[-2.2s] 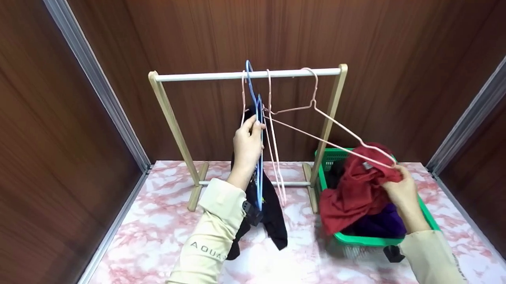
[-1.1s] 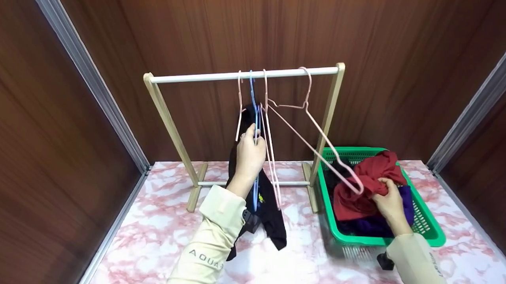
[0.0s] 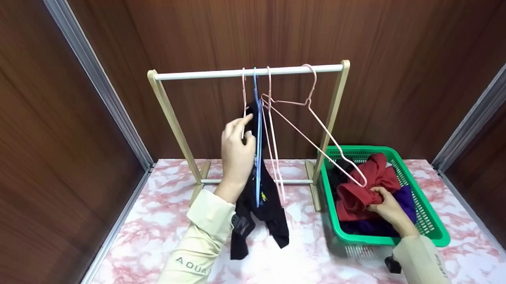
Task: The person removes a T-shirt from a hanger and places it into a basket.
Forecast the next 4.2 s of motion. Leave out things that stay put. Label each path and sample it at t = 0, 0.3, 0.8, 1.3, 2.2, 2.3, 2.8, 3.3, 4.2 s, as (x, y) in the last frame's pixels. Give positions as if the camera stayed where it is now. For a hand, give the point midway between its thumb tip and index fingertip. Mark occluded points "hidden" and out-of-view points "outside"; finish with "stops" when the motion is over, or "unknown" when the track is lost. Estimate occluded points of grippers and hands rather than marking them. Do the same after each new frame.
black T-shirt: (259, 192) (259, 192) (259, 192) (254, 188) (255, 184) stops
left hand: (254, 121) (249, 123) (250, 130) (249, 132) stops
right hand: (370, 197) (373, 191) (411, 184) (429, 199) stops

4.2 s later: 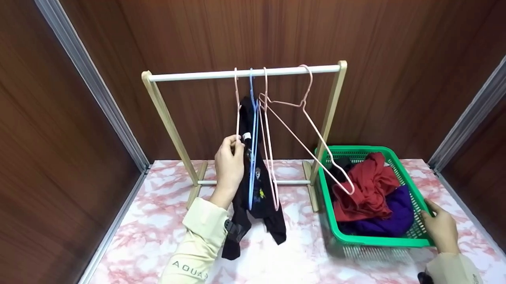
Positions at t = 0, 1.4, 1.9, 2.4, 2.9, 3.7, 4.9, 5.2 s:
black T-shirt: (255, 186) (251, 166) (251, 176) (252, 189) (253, 196) (255, 199) (251, 200) (255, 203)
pink hanger: (238, 122) (234, 115) (233, 137) (234, 159) (246, 178) (246, 183) (259, 199) (264, 201)
left hand: (244, 136) (242, 137) (241, 158) (244, 179) (252, 195) (253, 202) (257, 217) (260, 219)
right hand: (428, 201) (428, 201) (428, 202) (428, 201) (428, 201) (315, 203) (274, 177) (283, 175)

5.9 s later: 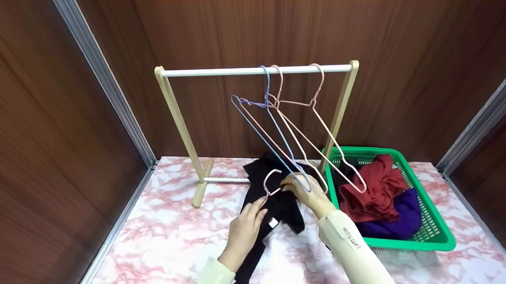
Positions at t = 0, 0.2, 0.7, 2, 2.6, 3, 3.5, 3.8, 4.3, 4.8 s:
pink hanger: (269, 196) (269, 196) (265, 198) (260, 194) (262, 195) (261, 195) (257, 192) (260, 191) (254, 182) (243, 176)
left hand: (269, 201) (269, 200) (260, 202) (243, 201) (247, 201) (244, 202) (241, 201) (248, 200) (246, 193) (240, 185)
right hand: (286, 182) (286, 183) (302, 176) (323, 168) (329, 172) (326, 179) (320, 182) (321, 183) (296, 189) (268, 215)

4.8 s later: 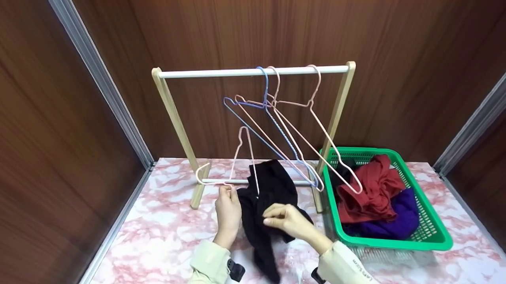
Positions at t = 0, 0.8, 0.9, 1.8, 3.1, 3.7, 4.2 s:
black T-shirt: (269, 207) (273, 210) (273, 210) (271, 218) (275, 222) (306, 203) (339, 203)
pink hanger: (241, 177) (244, 175) (246, 175) (247, 176) (230, 162) (239, 148) (243, 135)
left hand: (238, 186) (244, 184) (246, 185) (258, 188) (241, 146) (247, 130) (249, 114)
right hand: (266, 216) (269, 214) (270, 215) (274, 220) (297, 240) (338, 191) (376, 188)

